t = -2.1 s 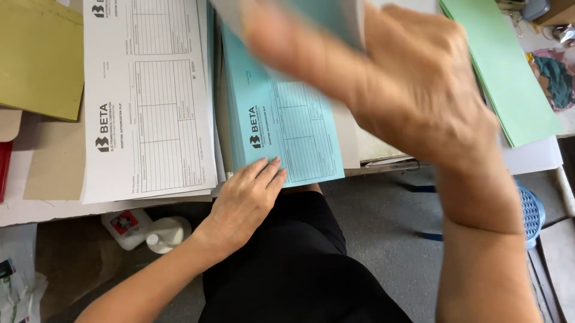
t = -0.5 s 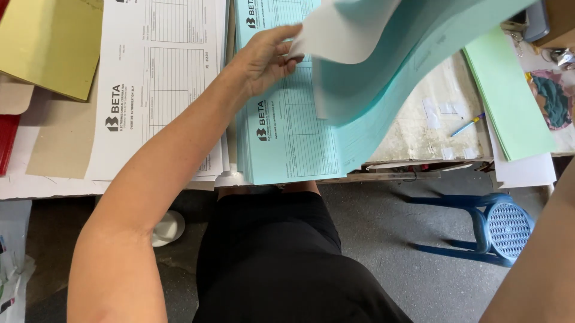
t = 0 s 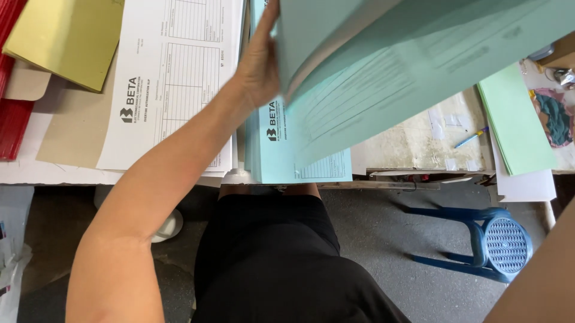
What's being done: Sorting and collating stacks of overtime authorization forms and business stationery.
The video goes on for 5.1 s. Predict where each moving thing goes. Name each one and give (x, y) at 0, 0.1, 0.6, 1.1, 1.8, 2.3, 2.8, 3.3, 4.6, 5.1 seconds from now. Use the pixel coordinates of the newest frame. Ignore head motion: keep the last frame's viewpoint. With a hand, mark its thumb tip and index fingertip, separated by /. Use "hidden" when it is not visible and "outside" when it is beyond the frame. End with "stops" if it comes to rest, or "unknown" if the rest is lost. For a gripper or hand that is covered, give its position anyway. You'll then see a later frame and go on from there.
bunch of blue and white forms: (386, 54) (368, 48) (271, 42) (273, 56) (401, 97) (388, 91) stops
white BETA overtime form: (180, 45) (180, 45) (180, 45) (180, 45) (180, 45) (174, 38) (224, 101) (203, 68) (187, 59) (190, 52)
blue BETA overtime form: (292, 161) (292, 161) (292, 161) (292, 161) (292, 161) (292, 161) (292, 161) (274, 129) (230, 156) (235, 155)
left hand: (275, 11)/(301, 25) outside (110, 9)/(103, 3) (104, 16)/(102, 44) (195, 196)/(200, 163) (173, 148)/(179, 141) (115, 152)/(122, 145) (90, 159)/(86, 105) (97, 144)/(64, 94) (84, 131)/(52, 77)

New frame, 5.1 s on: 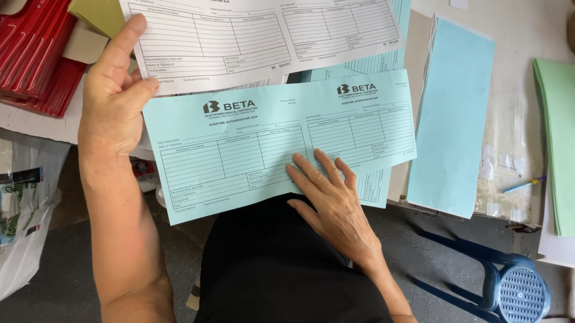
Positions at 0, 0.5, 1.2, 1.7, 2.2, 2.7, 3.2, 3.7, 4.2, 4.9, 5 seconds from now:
white BETA overtime form: (274, 27) (265, 34) (261, 49) (251, 52) (257, 29) (258, 26) (250, 25) (246, 25) (263, 45) (334, 116) (332, 125)
blue BETA overtime form: (295, 142) (290, 138) (286, 133) (286, 131) (289, 135) (289, 134) (283, 135) (284, 137) (313, 154) (179, 150) (178, 154)
left hand: (154, 81)/(141, 21) (143, 83)/(126, 20) (135, 80)/(128, 24) (130, 70)/(126, 26) (143, 74)/(125, 18) (138, 77)/(124, 18) (123, 86)/(125, 78) (123, 87)/(125, 83) (190, 144)/(178, 83) (187, 194)/(196, 168) (181, 193)/(187, 178)
right hand: (290, 205)/(290, 169) (331, 193)/(335, 165) (350, 186)/(356, 166) (319, 205)/(319, 177) (317, 206)/(322, 173) (313, 204)/(320, 171) (313, 204)/(317, 173) (315, 204)/(317, 174) (308, 145)/(299, 96) (324, 185)/(336, 150) (329, 192)/(337, 160)

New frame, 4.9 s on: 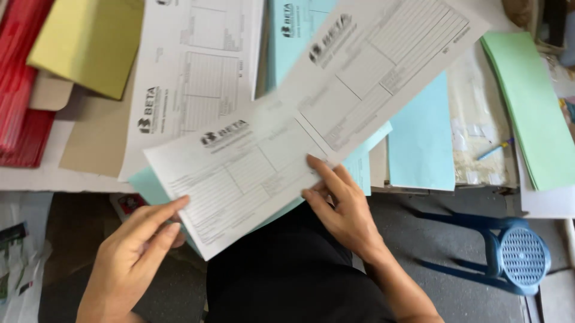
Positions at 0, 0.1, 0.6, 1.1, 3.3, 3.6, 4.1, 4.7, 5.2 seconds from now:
white BETA overtime form: (301, 126) (301, 134) (300, 151) (299, 146) (234, 80) (328, 76) (361, 96) (254, 82) (356, 88)
blue BETA overtime form: (157, 188) (158, 192) (187, 202) (193, 202) hidden hidden hidden hidden hidden
left hand: (173, 228)/(178, 201) (168, 228)/(172, 212) (212, 226)/(208, 217) (224, 241)/(220, 211) outside/(278, 313) (193, 195)/(188, 159) (190, 187)/(190, 179) (195, 199)/(188, 191) (194, 198)/(201, 178)
right hand: (304, 193)/(309, 157) (310, 199)/(313, 166) (264, 203)/(259, 166) (221, 258)/(226, 175) (249, 149)/(237, 140) (376, 145)/(363, 145) (359, 196)/(358, 187) (239, 189)/(217, 167) (353, 204)/(350, 187)

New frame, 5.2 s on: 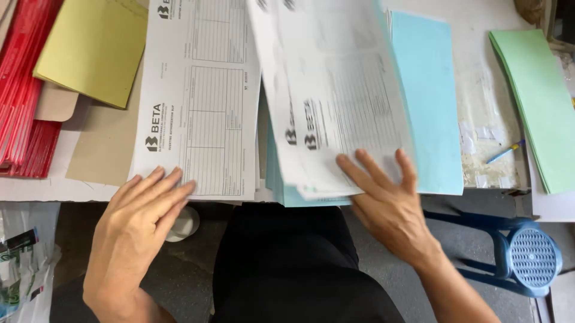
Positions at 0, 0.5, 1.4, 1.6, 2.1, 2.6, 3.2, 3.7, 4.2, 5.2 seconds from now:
white BETA overtime form: (346, 81) (352, 50) (332, 81) (343, 78) (370, 52) (233, 66) (371, 89) (345, 94) (309, 100) hidden
left hand: (182, 202)/(189, 182) (182, 197)/(181, 188) (187, 198)/(192, 175) (182, 186)/(186, 167) (185, 191)/(183, 183) (188, 182)/(166, 167) (174, 187)/(180, 174) (271, 183)/(285, 170) (293, 202)/(300, 186) (166, 65)/outside
right hand: (348, 201)/(343, 183) (373, 159)/(371, 140) (356, 168)/(356, 166) (338, 202)/(352, 200) (356, 143)/(373, 108) (256, 158)/(232, 134) (337, 203)/(332, 180) (412, 92)/(457, 37) (339, 205)/(330, 194) (449, 100)/(479, 65)

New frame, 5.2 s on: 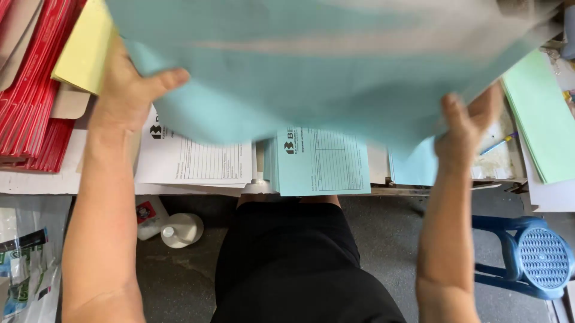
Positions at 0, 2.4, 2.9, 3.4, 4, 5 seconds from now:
bunch of white and blue forms: hidden (207, 62) (207, 62) (238, 73) (344, 98) (253, 87)
right hand: (444, 97)/(471, 63) (453, 161)/(511, 165) (200, 188)/(184, 153) (301, 97)/(302, 60) (341, 217)/(333, 198) (208, 203)/(210, 181)

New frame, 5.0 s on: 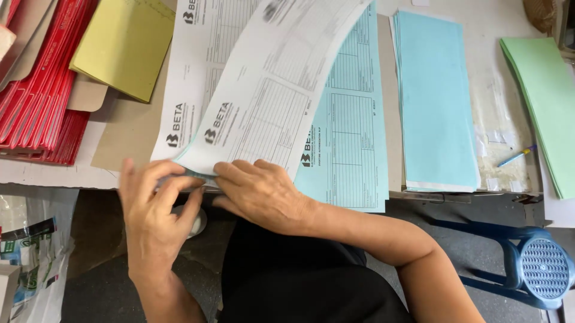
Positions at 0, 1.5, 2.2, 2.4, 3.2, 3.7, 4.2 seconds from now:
bunch of white and blue forms: (274, 85) (306, 75) (349, 94) (356, 85) (342, 55) (271, 61) (356, 91)
left hand: (201, 190)/(191, 182) (211, 193)/(209, 185) (207, 193)/(211, 176) (203, 186)/(205, 177) (210, 193)/(209, 182) (215, 192)/(200, 153) (205, 190)/(206, 180)
right hand: (220, 201)/(223, 179) (267, 162)/(237, 156) (362, 187)/(362, 183) (346, 210)/(348, 189) (300, 146)/(280, 133) (324, 113)/(333, 64) (345, 214)/(357, 209)

